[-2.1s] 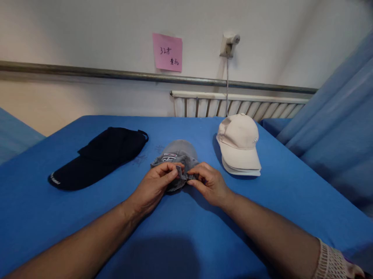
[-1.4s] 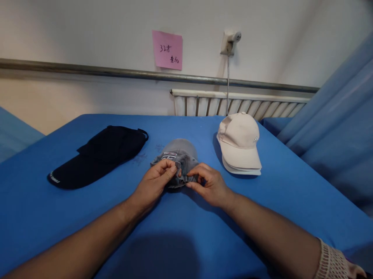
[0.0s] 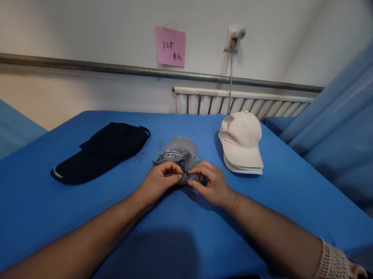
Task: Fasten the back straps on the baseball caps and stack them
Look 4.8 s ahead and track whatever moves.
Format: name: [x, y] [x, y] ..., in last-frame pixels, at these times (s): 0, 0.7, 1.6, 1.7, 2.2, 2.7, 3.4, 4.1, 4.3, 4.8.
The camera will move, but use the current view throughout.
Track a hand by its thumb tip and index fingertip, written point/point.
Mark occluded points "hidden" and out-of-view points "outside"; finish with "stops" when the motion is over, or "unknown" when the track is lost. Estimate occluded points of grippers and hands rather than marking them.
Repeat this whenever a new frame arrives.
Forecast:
left hand: [185, 177]/[182, 176] [188, 178]/[184, 176] [185, 170]/[189, 171] [186, 173]/[189, 171] [189, 178]/[189, 172] [191, 180]/[191, 177] [192, 182]/[187, 182] [190, 183]/[189, 177] [190, 184]/[190, 175] [189, 185]/[189, 181]
right hand: [189, 182]/[189, 176] [189, 184]/[188, 177] [192, 178]/[194, 173] [192, 179]/[194, 178] [193, 180]/[193, 177] [194, 177]/[195, 179] [192, 178]/[195, 179] [193, 175]/[196, 175] [193, 175]/[195, 173] [191, 180]/[194, 180]

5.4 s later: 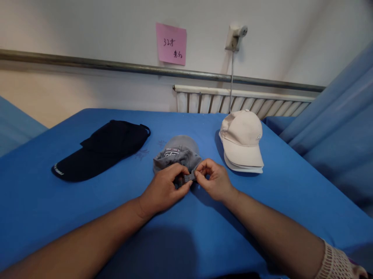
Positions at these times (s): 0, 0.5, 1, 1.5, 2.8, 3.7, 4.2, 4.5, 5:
gray baseball cap with lettering: [179, 156] [179, 156] [179, 156] [179, 156] [179, 156] [179, 155] [178, 155] [179, 156] [181, 164]
left hand: [189, 182]/[189, 178] [189, 183]/[190, 178] [189, 182]/[189, 177] [189, 182]/[189, 177] [187, 175]/[188, 165] [188, 176]/[188, 169] [189, 178]/[188, 178] [188, 179]/[189, 177] [179, 172]/[177, 176]
right hand: [195, 174]/[198, 174] [196, 176]/[195, 175] [197, 174]/[197, 173] [198, 173]/[198, 173] [205, 164]/[204, 160] [196, 177]/[191, 173] [196, 179]/[194, 179] [197, 174]/[195, 175] [201, 171]/[198, 172]

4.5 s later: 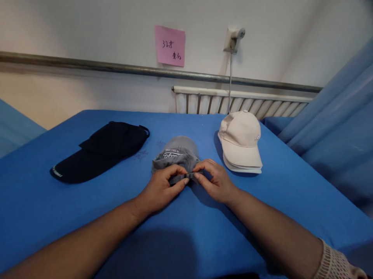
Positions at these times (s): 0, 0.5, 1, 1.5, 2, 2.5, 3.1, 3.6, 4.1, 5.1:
gray baseball cap with lettering: [178, 157] [181, 164] [182, 167] [178, 164] [174, 162] [168, 177] [169, 180] [170, 181] [166, 185] [187, 197]
left hand: [187, 179]/[188, 178] [178, 173]/[176, 177] [171, 174]/[171, 175] [159, 161]/[160, 156] [145, 155]/[141, 158] [147, 156]/[148, 147] [157, 171]/[155, 167] [154, 176]/[154, 179] [156, 154]/[155, 150] [165, 167]/[166, 163]
right hand: [196, 175]/[194, 175] [200, 171]/[197, 173] [201, 171]/[197, 167] [200, 169]/[197, 160] [200, 178]/[198, 176] [194, 173]/[196, 158] [193, 174]/[198, 168] [195, 170]/[199, 167] [192, 177]/[194, 177] [206, 182]/[207, 182]

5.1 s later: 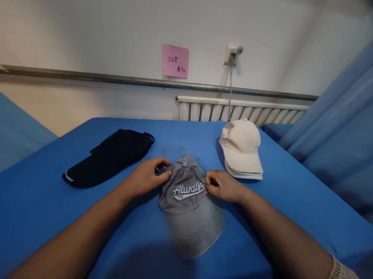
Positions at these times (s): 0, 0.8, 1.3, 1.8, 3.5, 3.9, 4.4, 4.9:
gray baseball cap with lettering: [190, 201] [199, 171] [240, 127] [237, 135] [237, 138] [235, 140] [238, 142] [241, 141]
left hand: [170, 173]/[171, 169] [176, 140]/[177, 141] [230, 106]/[231, 103] unknown
right hand: [209, 187]/[210, 188] [218, 159]/[222, 162] [261, 114]/[262, 118] [258, 126]/[259, 129] [241, 147]/[238, 144] [248, 144]/[245, 143] [252, 147]/[247, 146] [238, 154]/[236, 146]

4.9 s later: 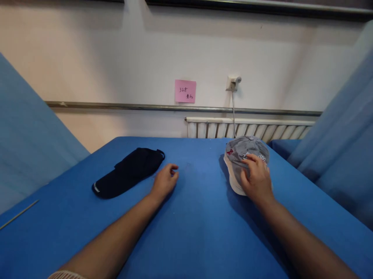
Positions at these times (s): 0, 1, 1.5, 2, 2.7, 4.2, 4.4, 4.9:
dark navy baseball cap: [132, 170] [186, 175] [184, 171] [185, 170] [186, 171] [182, 171] stops
left hand: [179, 175]/[179, 169] [164, 180]/[170, 181] [180, 208]/[190, 207] [181, 183]/[182, 183] [173, 172]/[173, 175] [192, 191]/[191, 185] [191, 192]/[191, 180] [191, 192]/[191, 187]
right hand: [243, 171]/[240, 163] [212, 179]/[210, 172] [208, 189]/[202, 189] [200, 190]/[201, 191] [203, 180]/[205, 181] [198, 188]/[198, 185] [199, 187]/[199, 184] [196, 191]/[197, 188]

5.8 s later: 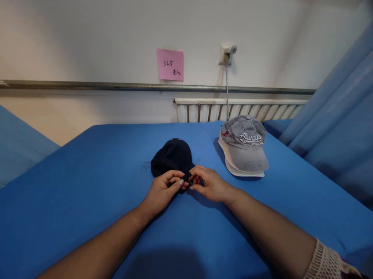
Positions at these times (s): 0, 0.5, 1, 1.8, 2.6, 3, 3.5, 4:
left hand: [185, 182]/[185, 177] [184, 181]/[184, 176] [186, 183]/[183, 186] [188, 184]/[186, 188] [188, 186]/[187, 189] [186, 185]/[186, 189] [187, 184]/[188, 186] [188, 186]/[188, 190]

